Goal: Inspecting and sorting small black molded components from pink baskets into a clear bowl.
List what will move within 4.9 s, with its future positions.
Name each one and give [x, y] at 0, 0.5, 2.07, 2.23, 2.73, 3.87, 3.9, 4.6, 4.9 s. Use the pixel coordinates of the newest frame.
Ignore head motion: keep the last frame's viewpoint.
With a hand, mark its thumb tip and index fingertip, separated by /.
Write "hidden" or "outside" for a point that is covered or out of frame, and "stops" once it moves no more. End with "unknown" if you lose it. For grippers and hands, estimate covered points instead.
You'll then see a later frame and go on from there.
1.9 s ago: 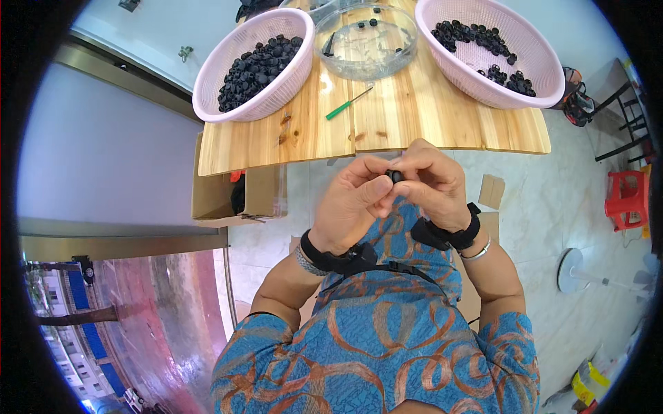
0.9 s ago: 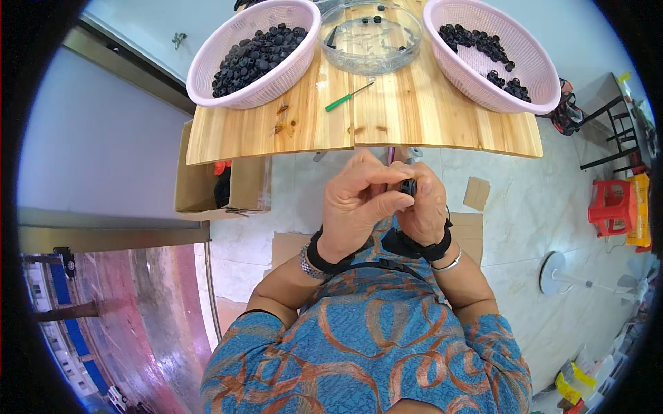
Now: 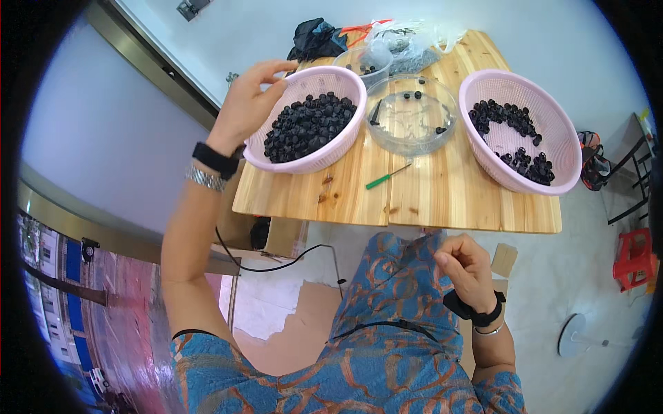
small black plastic cap: hidden hidden hidden hidden hidden [350, 180] [349, 181] [378, 207] [406, 217]
tiny metal spring: hidden hidden hidden hidden hidden hidden hidden [403, 211] [413, 225]
left hand: [286, 82]/[295, 65] [400, 84]/[399, 82] [374, 66]/[368, 66] [368, 57]/[368, 59] [365, 48]/[365, 50] [339, 187]/[350, 174] [339, 187]/[350, 174] [368, 211]/[379, 197] [394, 222]/[403, 209]
right hand: [439, 257]/[441, 259] [461, 248]/[466, 250] [465, 222]/[473, 222] [454, 198]/[465, 194] [412, 108]/[420, 106] [389, 98]/[391, 100] [390, 104]/[390, 105] [414, 215]/[409, 205] [430, 228]/[425, 223]

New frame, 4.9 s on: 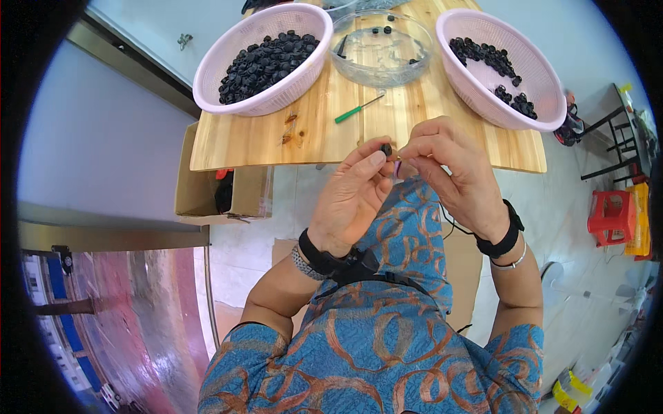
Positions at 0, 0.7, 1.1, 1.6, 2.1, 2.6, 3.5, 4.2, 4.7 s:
small black plastic cap: [386, 150] [411, 166] [416, 173] [419, 175] [419, 164] [476, 154] [549, 179] [545, 163] [516, 186]
tiny metal spring: [398, 156] hidden hidden hidden hidden [472, 150] hidden [543, 164] [510, 182]
hollow black plastic housing: hidden hidden hidden hidden hidden hidden hidden [513, 96] [451, 175]
left hand: [373, 156]/[382, 142] [407, 177]/[410, 155] [410, 182]/[413, 161] [411, 183]/[416, 164] [412, 173]/[417, 154] [467, 153]/[477, 146] [491, 91]/[492, 89] [515, 99]/[510, 85] [440, 184]/[450, 160]
right hand: [417, 160]/[412, 153] [438, 169]/[437, 159] [438, 174]/[437, 162] [434, 182]/[441, 169] [438, 176]/[439, 158] [475, 166]/[488, 153] [550, 185]/[551, 172] [545, 173]/[549, 152] [513, 200]/[521, 172]

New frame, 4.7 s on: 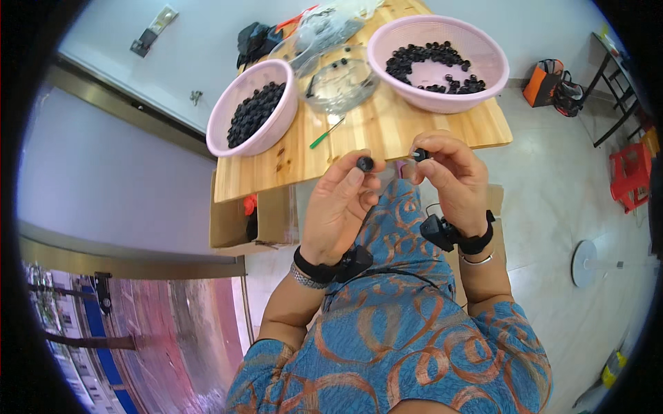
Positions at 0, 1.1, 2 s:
small black plastic cap: [421, 155] [335, 171] [339, 166]
tiny metal spring: [413, 154] [328, 171] hidden
hollow black plastic housing: [365, 164] [323, 169] [337, 166]
left hand: [353, 172]/[363, 153] [313, 181]/[323, 161] [329, 175]/[338, 158]
right hand: [422, 168]/[421, 142] [339, 180]/[340, 165] [348, 177]/[349, 161]

